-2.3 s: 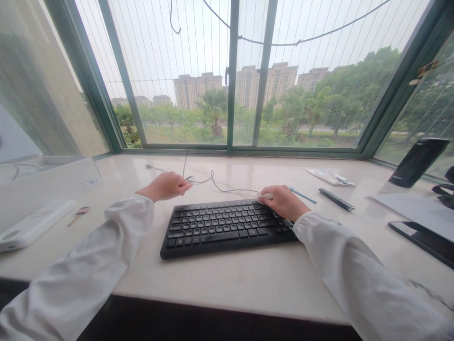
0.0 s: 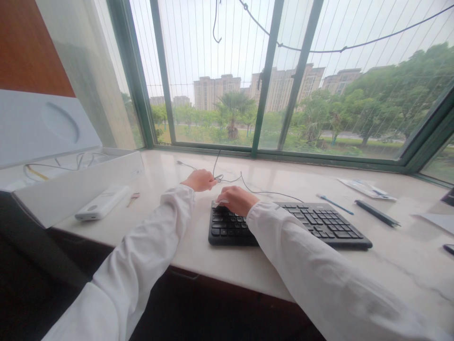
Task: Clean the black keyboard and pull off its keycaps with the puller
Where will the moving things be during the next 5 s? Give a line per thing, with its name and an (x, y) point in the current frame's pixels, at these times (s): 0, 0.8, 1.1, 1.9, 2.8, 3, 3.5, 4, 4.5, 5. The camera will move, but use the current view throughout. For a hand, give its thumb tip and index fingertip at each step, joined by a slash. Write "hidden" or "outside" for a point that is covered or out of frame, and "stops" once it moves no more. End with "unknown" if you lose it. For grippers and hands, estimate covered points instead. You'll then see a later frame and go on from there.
white cleaning wipe: (219, 202) (299, 203) (269, 198) (239, 204) (302, 209) (302, 209) (230, 209) (226, 208) (261, 209) (297, 211)
right hand: (222, 204)/(216, 205) (298, 203)/(292, 206) (265, 199)/(263, 200) (251, 207)/(237, 212) (318, 210)/(302, 217) (322, 211)/(302, 216) (245, 209)/(229, 214) (239, 212)/(227, 220) (278, 213)/(261, 219) (317, 217)/(296, 221)

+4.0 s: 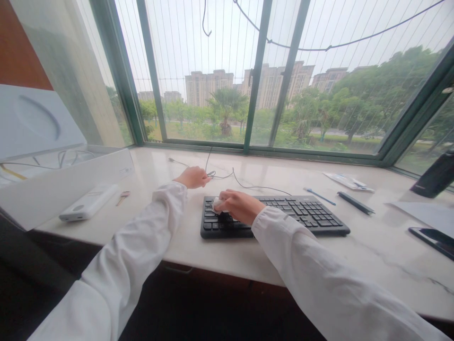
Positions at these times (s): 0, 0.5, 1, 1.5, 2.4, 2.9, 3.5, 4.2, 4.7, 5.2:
white cleaning wipe: (218, 204) (251, 203) (285, 204) (292, 200) (210, 209) (239, 208) (282, 210) (282, 204) (206, 216) (229, 215)
right hand: (230, 206)/(218, 215) (266, 206)/(251, 213) (302, 208)/(283, 214) (306, 204)/(285, 208) (224, 211)/(208, 219) (254, 212)/(238, 218) (300, 215)/(279, 219) (292, 208)/(274, 210) (218, 218)/(206, 226) (244, 218)/(227, 224)

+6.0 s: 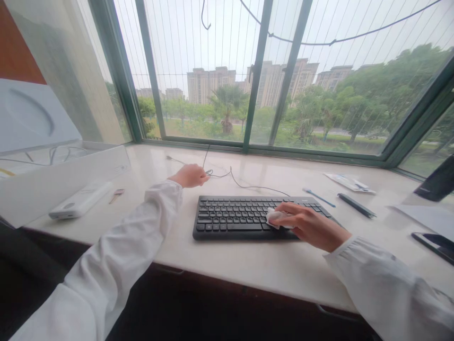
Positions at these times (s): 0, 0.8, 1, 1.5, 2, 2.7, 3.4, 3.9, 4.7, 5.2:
white cleaning wipe: (273, 218) (301, 217) (304, 211) (230, 217) (209, 222) (255, 223) (298, 226) (321, 223) (336, 223) (293, 230)
right hand: (295, 221)/(270, 227) (312, 222)/(298, 226) (314, 217)/(303, 219) (243, 220)/(227, 227) (220, 227)/(205, 229) (274, 227)/(249, 230) (320, 232)/(291, 231) (321, 227)/(310, 224) (345, 228)/(330, 216) (303, 240)/(291, 235)

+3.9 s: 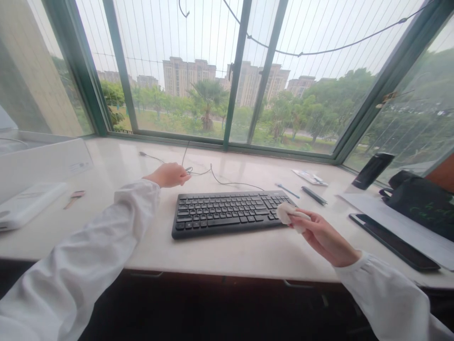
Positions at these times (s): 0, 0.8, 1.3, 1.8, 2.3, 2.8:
white cleaning wipe: (287, 213) (298, 212) (265, 221) (242, 224) (219, 228) (194, 233)
left hand: (189, 177)/(179, 186) (189, 177)/(179, 186) (189, 177)/(179, 185) (186, 187)/(176, 194) stops
right hand: (287, 217)/(279, 214) (304, 216)/(294, 206) (273, 229)/(264, 226) (248, 231)/(240, 230) (162, 245)/(161, 250) (206, 236)/(203, 243)

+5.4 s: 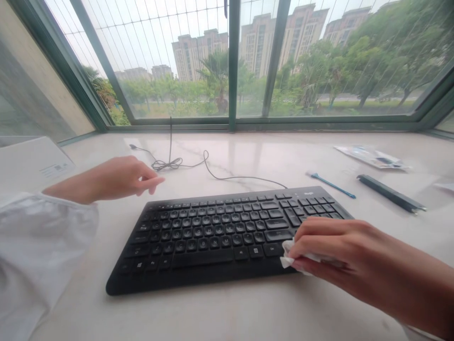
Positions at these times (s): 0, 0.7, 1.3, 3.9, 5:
white cleaning wipe: (291, 256) (356, 225) (310, 181) hidden hidden
left hand: (162, 183)/(148, 194) (164, 182)/(148, 193) (167, 183)/(151, 196) (152, 157)/(147, 159) (151, 158)/(155, 163)
right hand: (292, 257)/(296, 258) (359, 229)/(363, 236) (313, 182)/(306, 186) unknown

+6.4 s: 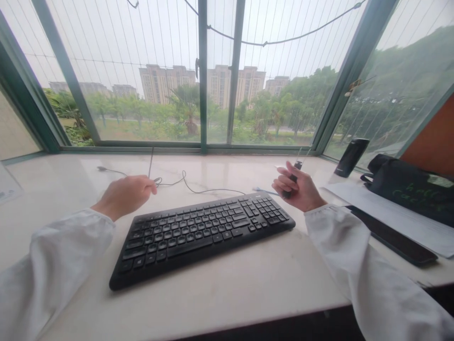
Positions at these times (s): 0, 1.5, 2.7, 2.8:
dark pen-shaped keycap puller tool: (292, 179) (268, 176) (248, 186) (252, 181)
left hand: (147, 186)/(153, 194) (160, 198)/(163, 206) stops
right hand: (286, 160)/(290, 176) (262, 182)/(260, 175) (254, 190)/(255, 187) (257, 186)/(257, 186)

